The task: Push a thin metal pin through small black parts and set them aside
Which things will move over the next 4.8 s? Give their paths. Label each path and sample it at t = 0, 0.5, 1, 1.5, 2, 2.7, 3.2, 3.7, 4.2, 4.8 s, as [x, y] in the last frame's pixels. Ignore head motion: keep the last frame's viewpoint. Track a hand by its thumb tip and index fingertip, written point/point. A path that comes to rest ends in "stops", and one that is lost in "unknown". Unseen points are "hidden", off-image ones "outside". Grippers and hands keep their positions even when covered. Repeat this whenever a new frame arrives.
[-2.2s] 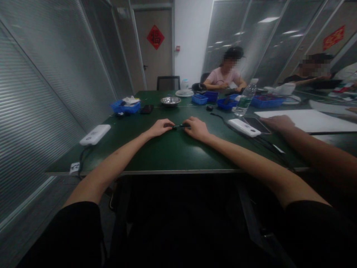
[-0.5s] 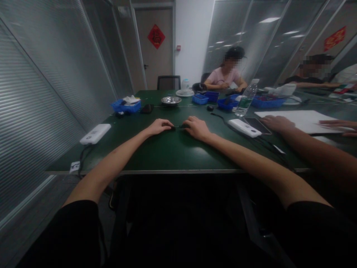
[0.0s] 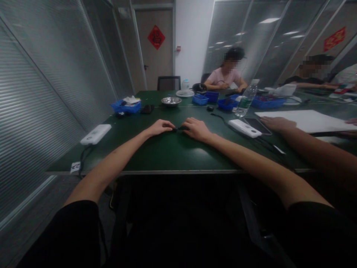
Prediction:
small black plastic part: [174, 129] [174, 130] [176, 131] [177, 131] [177, 131] [176, 130] [177, 132] [179, 132] [180, 133] [159, 123]
left hand: [173, 130]/[175, 128] [172, 131]/[175, 129] [174, 131]/[177, 129] [175, 133]/[177, 129] [175, 134]/[178, 127] [175, 133]/[177, 130] [175, 134]/[177, 132] [178, 134]/[180, 132] [182, 136]/[189, 132] [159, 126]/[163, 124]
right hand: [185, 131]/[182, 127] [184, 131]/[181, 128] [183, 132]/[180, 129] [181, 131]/[180, 129] [182, 127]/[182, 125] [185, 124]/[186, 125] [188, 122]/[189, 125] stops

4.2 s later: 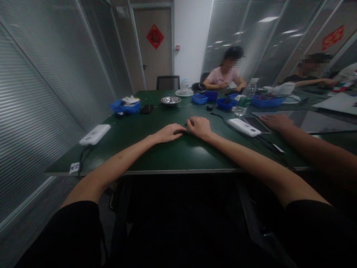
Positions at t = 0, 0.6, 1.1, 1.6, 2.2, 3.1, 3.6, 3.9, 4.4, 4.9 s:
small black plastic part: [180, 132] [159, 123] [139, 119] [137, 119] [134, 118] [133, 118] [136, 119] [137, 119] [140, 121] [176, 129]
left hand: [182, 136]/[188, 132] [159, 126]/[163, 123] [140, 121]/[140, 118] [139, 120]/[135, 118] [137, 118]/[135, 118] [136, 118]/[133, 118] [136, 120]/[135, 120] [137, 121]/[135, 120] [143, 121]/[142, 120] [174, 131]/[176, 128]

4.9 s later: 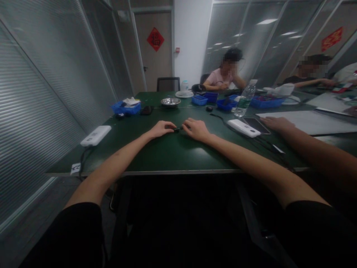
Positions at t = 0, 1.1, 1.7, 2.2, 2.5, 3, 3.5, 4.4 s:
thin metal pin tool with dark handle: [182, 128] [182, 129] [181, 129] [182, 129] [182, 129] [182, 130] [182, 131] [192, 161]
small black plastic part: [176, 130] [173, 130] [174, 130] [173, 129] [174, 129] [174, 130] [173, 131] [174, 161]
left hand: [174, 132]/[176, 129] [173, 131]/[174, 129] [172, 131]/[173, 129] [173, 131]/[174, 129] [173, 131]/[174, 129] [173, 131]/[174, 129] [173, 133]/[174, 132] [177, 165]/[177, 163]
right hand: [183, 127]/[184, 127] [184, 126]/[185, 128] [182, 129]/[185, 128] [182, 130]/[185, 130] [182, 130]/[184, 130] [182, 131]/[183, 129] [182, 134]/[183, 131] [191, 164]/[190, 161]

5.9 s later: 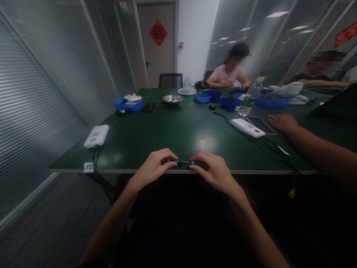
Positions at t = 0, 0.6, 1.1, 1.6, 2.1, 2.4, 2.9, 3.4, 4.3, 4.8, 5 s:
thin metal pin tool with dark handle: [192, 162] [191, 162] [190, 162] [191, 164] [191, 163] [191, 164] [190, 164] [186, 162] [200, 156] stops
small black plastic part: [176, 162] [177, 163] [177, 163] [176, 163] [176, 163] [177, 163] [177, 163] [176, 162] [145, 147] [122, 146] [124, 145]
left hand: [177, 164]/[178, 163] [177, 164]/[177, 163] [176, 163]/[177, 163] [176, 164]/[177, 163] [175, 163]/[177, 163] [176, 164]/[176, 164] [176, 164]/[176, 164] [179, 164]/[179, 164] [143, 149]/[144, 146] [114, 144]/[116, 143] [121, 142]/[121, 141]
right hand: [191, 166]/[191, 164] [190, 166]/[189, 163] [190, 166]/[189, 163] [191, 168]/[189, 166] [191, 167]/[189, 164] [192, 168]/[190, 165] [190, 167]/[188, 164] [182, 165]/[183, 164] [197, 157]/[197, 157] stops

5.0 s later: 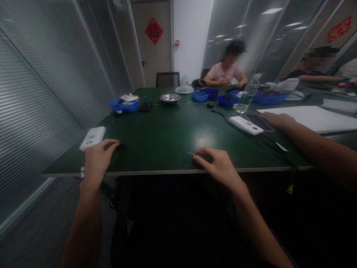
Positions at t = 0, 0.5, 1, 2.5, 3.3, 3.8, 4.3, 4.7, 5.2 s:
left hand: [117, 144]/[118, 143] [116, 149]/[121, 145] [121, 146]/[120, 147] [127, 148]/[124, 145] stops

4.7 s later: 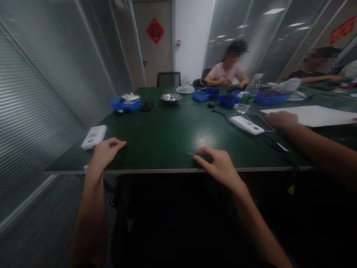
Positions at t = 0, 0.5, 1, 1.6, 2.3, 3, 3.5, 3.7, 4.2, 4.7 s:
thin metal pin tool with dark handle: [199, 156] [199, 155] [192, 158] [191, 159] [190, 160] [189, 156] [208, 149] [206, 149] [206, 149] [202, 152]
small black plastic part: [118, 147] [119, 147] [172, 158] [176, 159] [176, 159] [177, 158] [164, 154] [140, 147] [108, 145] [134, 146]
left hand: [126, 143]/[123, 147] [126, 146]/[125, 145] [173, 160]/[176, 158] [175, 160]/[180, 157] [175, 160]/[179, 158] [176, 161]/[180, 155] [163, 155]/[167, 152] [139, 149]/[141, 145] [108, 145]/[106, 144] [133, 148]/[134, 146]
right hand: [197, 157]/[196, 156] [196, 157]/[196, 156] [190, 160]/[189, 160] [189, 162]/[188, 161] [189, 163]/[187, 162] [187, 158]/[185, 159] [207, 149]/[205, 151] [205, 150]/[203, 152] [205, 151]/[203, 151] [199, 154]/[198, 154]

